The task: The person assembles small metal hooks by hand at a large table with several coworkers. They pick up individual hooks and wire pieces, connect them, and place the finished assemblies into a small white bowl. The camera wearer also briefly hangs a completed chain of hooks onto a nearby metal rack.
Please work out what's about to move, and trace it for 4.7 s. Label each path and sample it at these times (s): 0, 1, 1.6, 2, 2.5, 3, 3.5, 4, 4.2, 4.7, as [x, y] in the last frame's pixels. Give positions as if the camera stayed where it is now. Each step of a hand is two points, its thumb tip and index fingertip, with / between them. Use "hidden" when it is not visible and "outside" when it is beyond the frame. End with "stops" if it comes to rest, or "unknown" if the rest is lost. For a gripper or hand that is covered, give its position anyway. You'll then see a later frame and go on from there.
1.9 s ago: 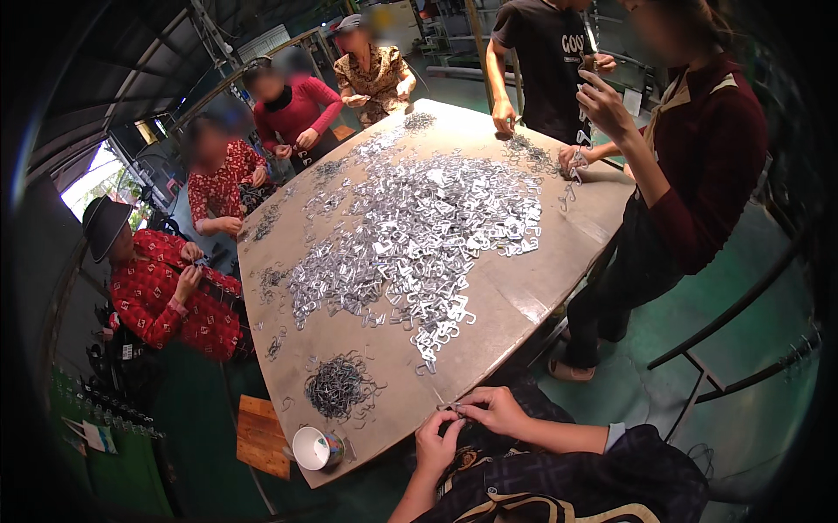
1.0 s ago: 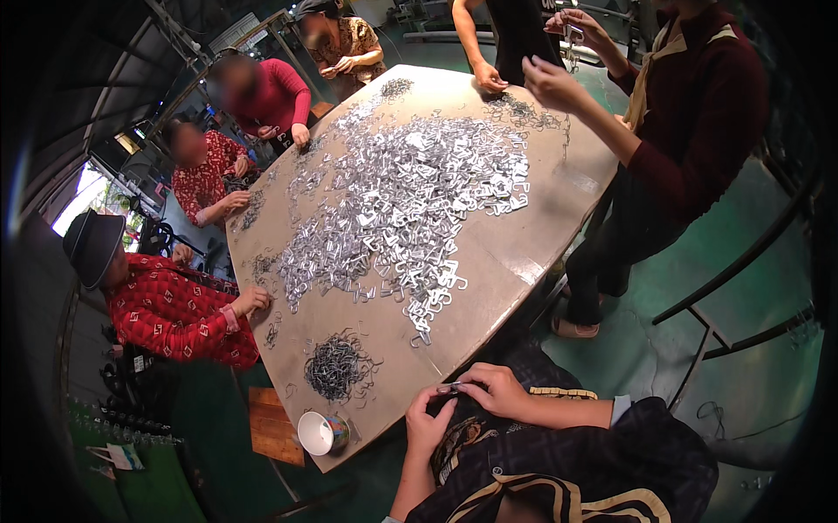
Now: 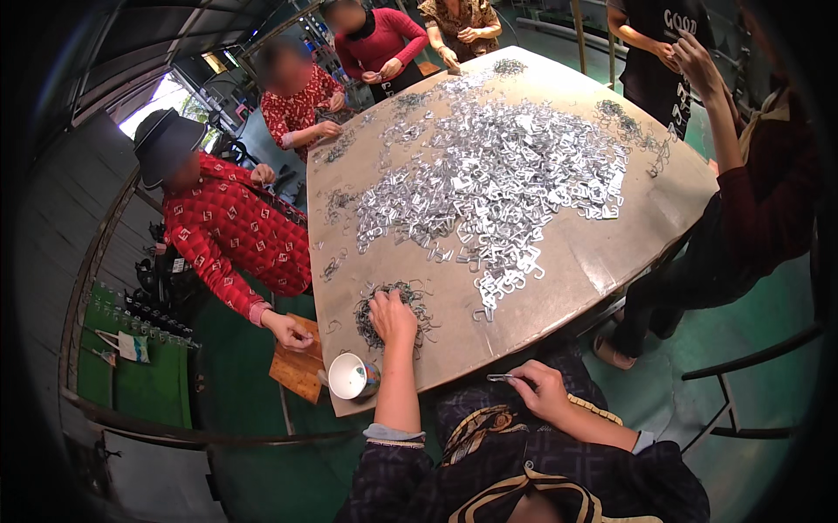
chain of metal hooks: [500, 378] [499, 379] [502, 373] [503, 370] [507, 372] [499, 371] [500, 379] [511, 365] [507, 365] [496, 370]
flat silver hook: hidden hidden hidden hidden hidden hidden [511, 283] [506, 351] [501, 356] hidden
small dark wire link: hidden hidden [469, 342] [493, 365] [502, 369] hidden hidden hidden hidden hidden
left hand: [405, 305]/[399, 294] [461, 326]/[463, 320] [475, 345]/[470, 344] [493, 371]/[493, 369] [497, 375]/[500, 373] [492, 375]/[495, 373] [493, 379]/[494, 375] [503, 372]/[503, 367] [504, 373]/[502, 369] [496, 380]/[492, 378]
right hand: [512, 379]/[512, 376] [511, 380]/[511, 377] [514, 376]/[514, 370] [515, 374]/[514, 368] [513, 378]/[511, 371] [519, 323]/[520, 312] [512, 292]/[511, 281] [519, 353]/[515, 343] [516, 359]/[511, 351] [508, 370]/[505, 361]

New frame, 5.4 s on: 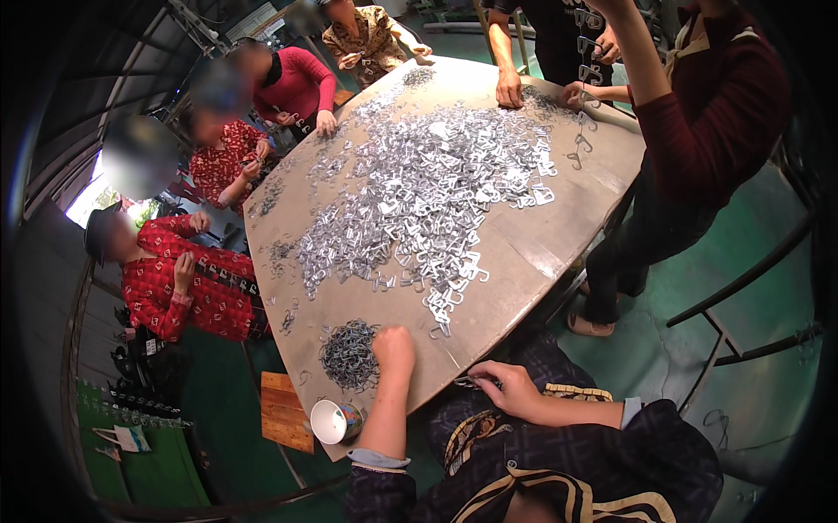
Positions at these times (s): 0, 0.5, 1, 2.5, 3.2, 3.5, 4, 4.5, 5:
chain of metal hooks: [465, 382] [470, 377] [471, 381] [470, 379] [478, 370] [476, 367] [465, 375] stops
small dark wire link: hidden [420, 353] [467, 378] hidden hidden hidden hidden hidden hidden
left hand: [398, 336]/[399, 338] [427, 356]/[422, 354] [468, 384]/[462, 382] [474, 387]/[468, 384] [401, 351]/[401, 351] [419, 350]/[417, 350] [447, 374]/[443, 372] [469, 379]/[466, 377] [470, 383]/[466, 382]
right hand: [478, 381]/[472, 372] [482, 379]/[477, 363] [478, 385]/[473, 367] [475, 373]/[469, 364] [493, 372]/[488, 364] [494, 368]/[486, 359] [482, 377]/[476, 360] [482, 380]/[475, 363] [486, 285]/[486, 268]

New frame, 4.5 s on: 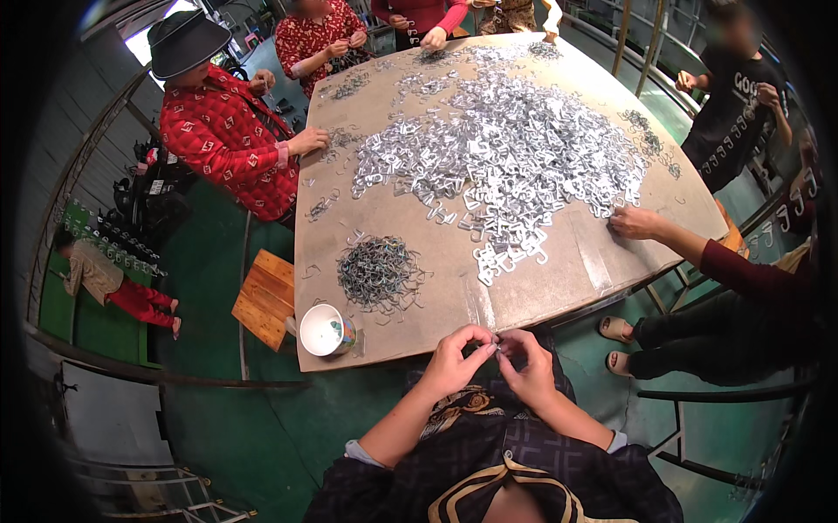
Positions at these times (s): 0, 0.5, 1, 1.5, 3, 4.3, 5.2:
flat silver hook: [537, 254] [537, 254] [533, 264] [527, 261] [487, 341] hidden hidden
left hand: [490, 348]/[488, 345] [488, 352]/[485, 349] [490, 358]/[487, 354] [494, 360]/[491, 354] [470, 347]/[467, 343] [487, 352]/[484, 346] [482, 357]/[479, 353]
right hand: [500, 355]/[504, 335] [537, 267]/[544, 252] [525, 272]/[540, 260] [528, 274]/[525, 261] [498, 351]/[491, 333] [500, 358]/[497, 318] [531, 268]/[538, 257]

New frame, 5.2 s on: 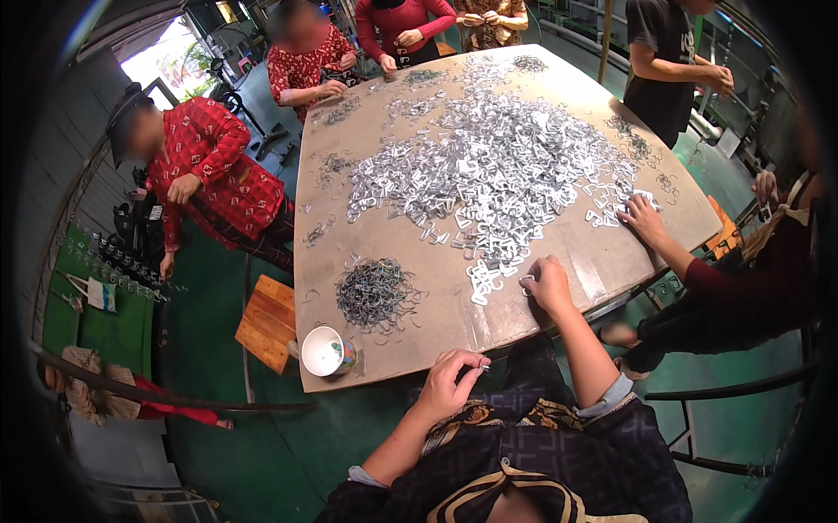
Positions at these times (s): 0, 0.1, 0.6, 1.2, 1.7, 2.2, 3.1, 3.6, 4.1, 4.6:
chain of metal hooks: [484, 369] [485, 370] [493, 370] [488, 364] [488, 362] [489, 360] [489, 372] stops
flat silver hook: [528, 285] [530, 290] [527, 303] [487, 350] hidden hidden hidden hidden hidden hidden
left hand: [479, 372]/[476, 368] [479, 373]/[476, 370] [487, 371]/[485, 368] [488, 372]/[485, 367] [413, 324]/[410, 321] [419, 323]/[420, 315] [478, 373]/[478, 371] [483, 380]/[482, 376] stops
right hand: [525, 282]/[531, 271] [527, 287]/[533, 278] [530, 306]/[529, 310] [490, 356]/[492, 362] [495, 364]/[499, 360] [494, 366]/[498, 361] [511, 318]/[516, 303] [483, 287]/[491, 271] [507, 274]/[512, 258] [525, 283]/[528, 286]

